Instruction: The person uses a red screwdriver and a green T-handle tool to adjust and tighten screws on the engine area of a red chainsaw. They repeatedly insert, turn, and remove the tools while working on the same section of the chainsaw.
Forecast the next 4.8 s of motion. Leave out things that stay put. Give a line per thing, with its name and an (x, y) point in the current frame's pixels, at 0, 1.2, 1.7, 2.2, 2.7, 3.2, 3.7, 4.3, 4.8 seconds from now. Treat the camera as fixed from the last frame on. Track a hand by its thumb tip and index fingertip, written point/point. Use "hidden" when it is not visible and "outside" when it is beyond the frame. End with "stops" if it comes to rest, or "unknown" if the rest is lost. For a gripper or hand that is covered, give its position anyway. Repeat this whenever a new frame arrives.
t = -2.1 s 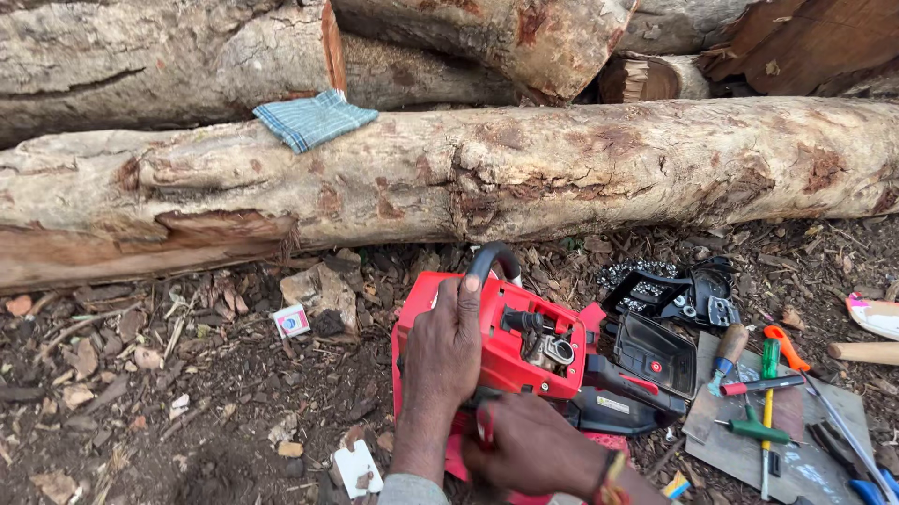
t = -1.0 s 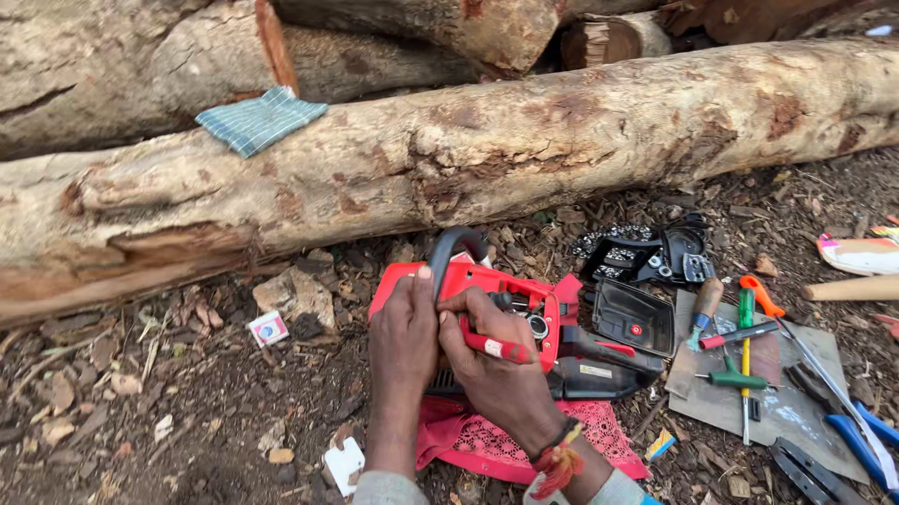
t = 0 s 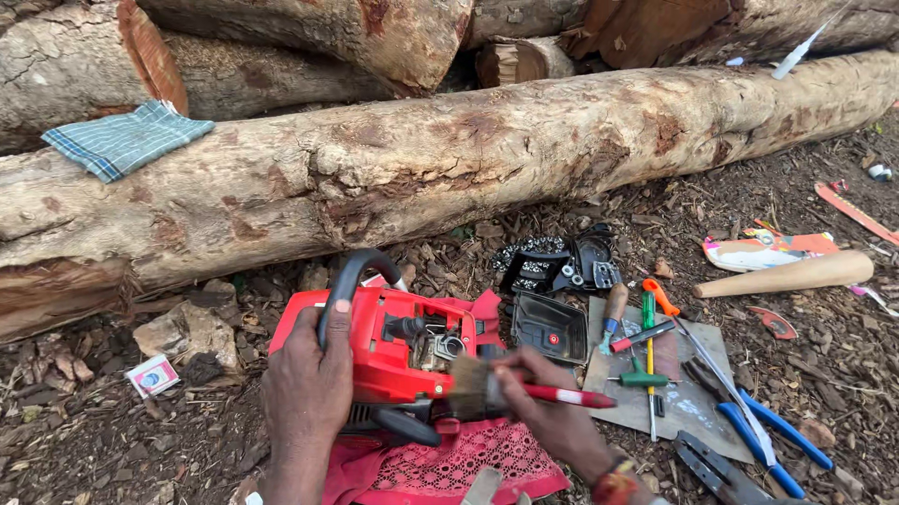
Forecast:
red-handled paintbrush: (513, 390) (527, 391) (550, 355) (465, 300) (492, 304) (486, 260) (482, 292) (468, 345) (505, 329)
left hand: (342, 305)/(332, 330) (426, 334)/(391, 299) (442, 362)/(387, 289) (447, 365)/(399, 296) (451, 368)/(402, 297) (454, 373)/(402, 297) (450, 393)/(404, 299) (443, 393)/(405, 300) (442, 394)/(406, 300)
right hand: (500, 370)/(498, 371) (517, 378)/(517, 387) (538, 346)/(540, 374) (457, 309)/(440, 292) (477, 308)/(482, 316) (473, 257)/(468, 254) (471, 289)/(472, 282) (450, 354)/(456, 344) (480, 344)/(489, 339)

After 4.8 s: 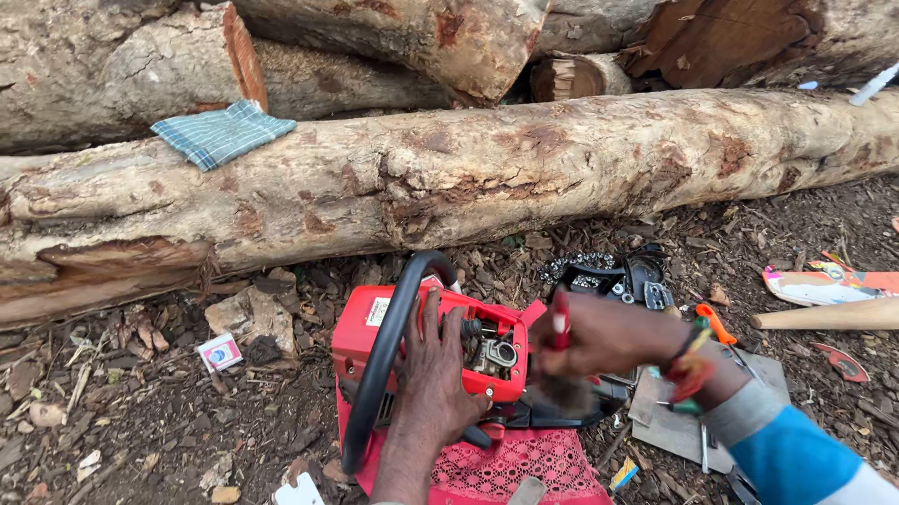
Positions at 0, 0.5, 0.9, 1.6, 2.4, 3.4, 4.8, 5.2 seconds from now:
red-handled paintbrush: (560, 351) (519, 306) (514, 306) (513, 261) (543, 360) (612, 403) (623, 264) (583, 218)
white air filter: (528, 492) (528, 492) (528, 492) (528, 492) (528, 492) (528, 492) (550, 195) (573, 133)
left hand: (484, 411)/(455, 308) (486, 410)/(458, 319) (486, 410)/(457, 317) (486, 410)/(457, 319) (486, 401)/(464, 310) (517, 399)/(521, 362) (490, 291)/(487, 306) (465, 296)/(452, 298)
right hand: (532, 363)/(541, 359) (498, 323)/(489, 314) (485, 324)/(484, 321) (481, 293)/(480, 294) (506, 366)/(523, 371) (583, 401)/(595, 424) (608, 193)/(591, 221) (582, 161)/(573, 172)

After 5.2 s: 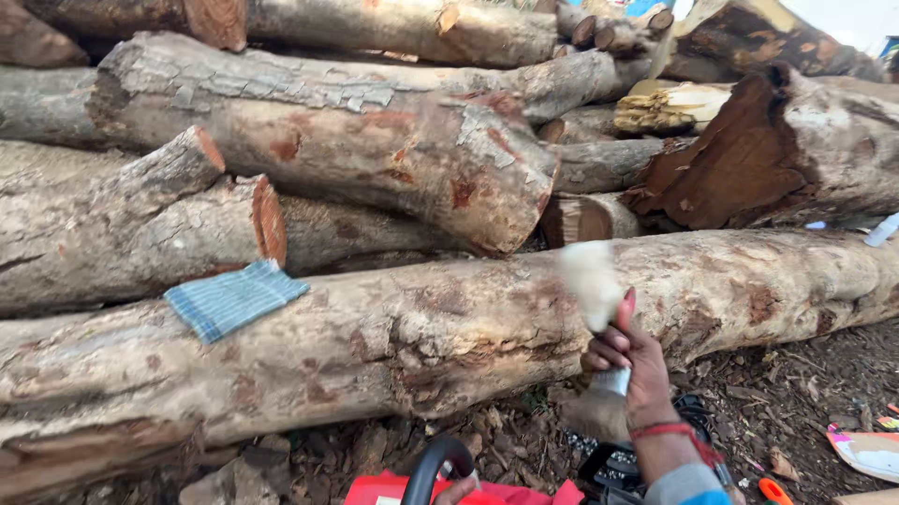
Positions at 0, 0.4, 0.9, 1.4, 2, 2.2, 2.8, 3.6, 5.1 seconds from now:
red chainsaw: (457, 488) (457, 488) (457, 488) (457, 488) outside outside outside outside outside
red-handled paintbrush: (611, 376) (621, 383) (746, 482) outside outside outside outside stops
white air filter: (590, 283) (595, 292) (671, 398) outside outside stops
left hand: (484, 463)/(469, 461) (491, 468)/(470, 454) outside/(469, 490) outside/(463, 493) outside/(413, 501) outside outside outside outside
right hand: (602, 312)/(593, 322) (611, 319)/(603, 327) (726, 403)/(718, 419) outside outside outside outside outside outside

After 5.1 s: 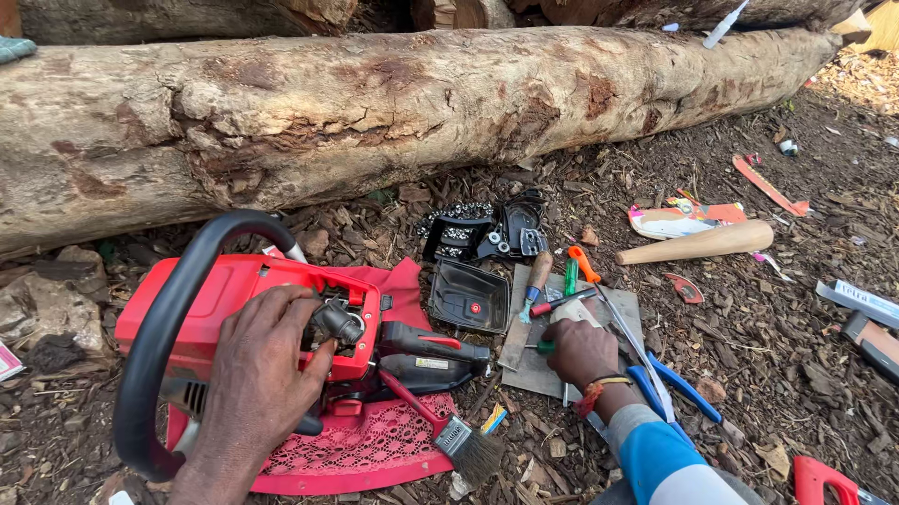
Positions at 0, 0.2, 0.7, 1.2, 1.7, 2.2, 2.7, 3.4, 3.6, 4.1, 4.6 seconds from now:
green T-handle tool: (548, 346) (546, 347) (616, 288) (523, 323) (559, 326) (518, 412) (500, 400) (480, 383) (520, 312) (366, 254) (362, 248)
red lace cloth: (351, 446) (351, 446) (351, 446) (351, 446) (351, 446) (324, 436) (326, 428) (320, 424) (325, 434) (346, 432) (346, 432)
left hand: (327, 349)/(315, 304) (334, 345)/(316, 307) (311, 315)/(298, 273) (431, 341)/(421, 356) (393, 465)/(399, 429) (385, 393)/(382, 417) (366, 406)/(357, 407) (364, 429)/(372, 429) (369, 423)/(375, 423) (346, 329)/(354, 300) (350, 333)/(340, 301)
right hand: (557, 358)/(547, 340) (555, 354)/(552, 344) (626, 277)/(621, 295) (525, 293)/(527, 324) (554, 284)/(546, 313) (485, 386)/(490, 408) (463, 373)/(473, 398) (458, 354)/(460, 371) (491, 311)/(501, 331) (367, 264)/(403, 277) (380, 263)/(409, 276)

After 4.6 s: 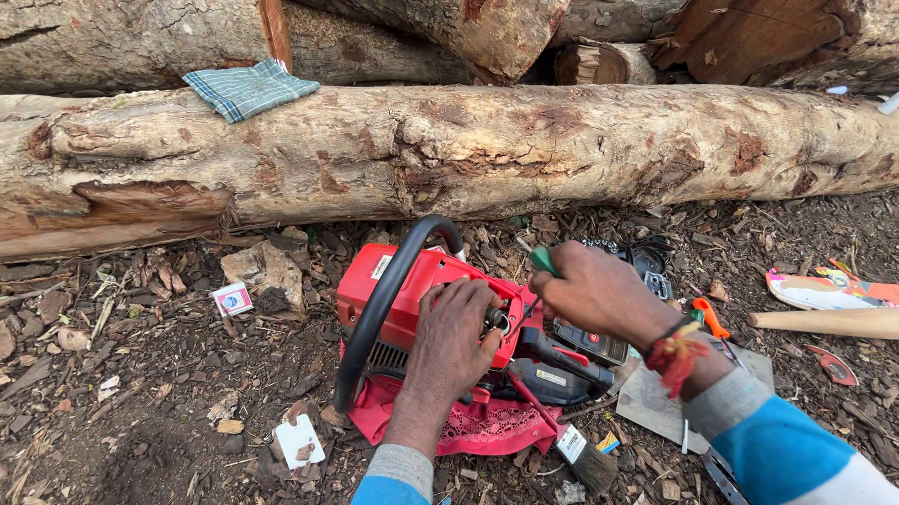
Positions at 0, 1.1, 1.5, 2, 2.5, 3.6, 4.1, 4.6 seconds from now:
green T-handle tool: (544, 261) (528, 269) (558, 260) (504, 233) (512, 269) stops
left hand: (496, 335)/(492, 306) (514, 351)/(506, 302) (519, 345)/(509, 285) (487, 314)/(487, 306) (479, 300)/(481, 308) (473, 292)/(478, 296) stops
right hand: (536, 279)/(554, 295) (511, 289)/(540, 278) (582, 224)/(549, 220) (515, 319)/(506, 314) (502, 319)/(506, 313) (500, 323)/(511, 311) (519, 306)/(524, 300) (500, 325)/(515, 313)

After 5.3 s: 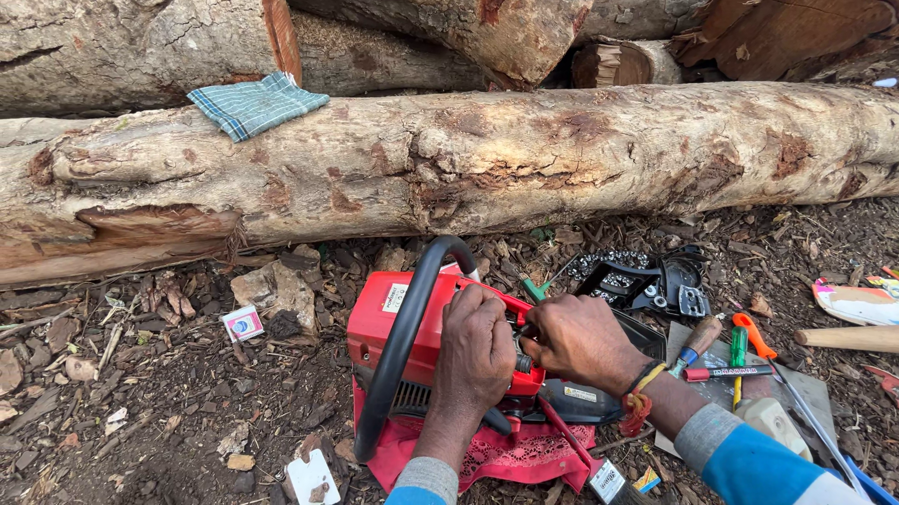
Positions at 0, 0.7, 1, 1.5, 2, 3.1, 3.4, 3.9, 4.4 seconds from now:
green T-handle tool: (535, 290) (535, 290) (535, 290) (536, 293) (661, 199) (565, 249) (555, 246) (571, 279) (569, 264)
left hand: (500, 316)/(501, 322) (498, 316)/(499, 322) (498, 321)/(499, 329) (499, 325)/(501, 331) (514, 311)/(496, 334) (500, 336)/(507, 322) (520, 348)/(520, 319) (519, 356)/(519, 330) (564, 300)/(557, 295)
right hand: (526, 345)/(544, 334) (561, 318)/(567, 316) (608, 253)/(597, 224) (519, 300)/(536, 283) (619, 220)/(635, 236) (560, 275)/(593, 270) (540, 257)/(571, 266) (543, 310)/(576, 280) (553, 258)/(603, 228)

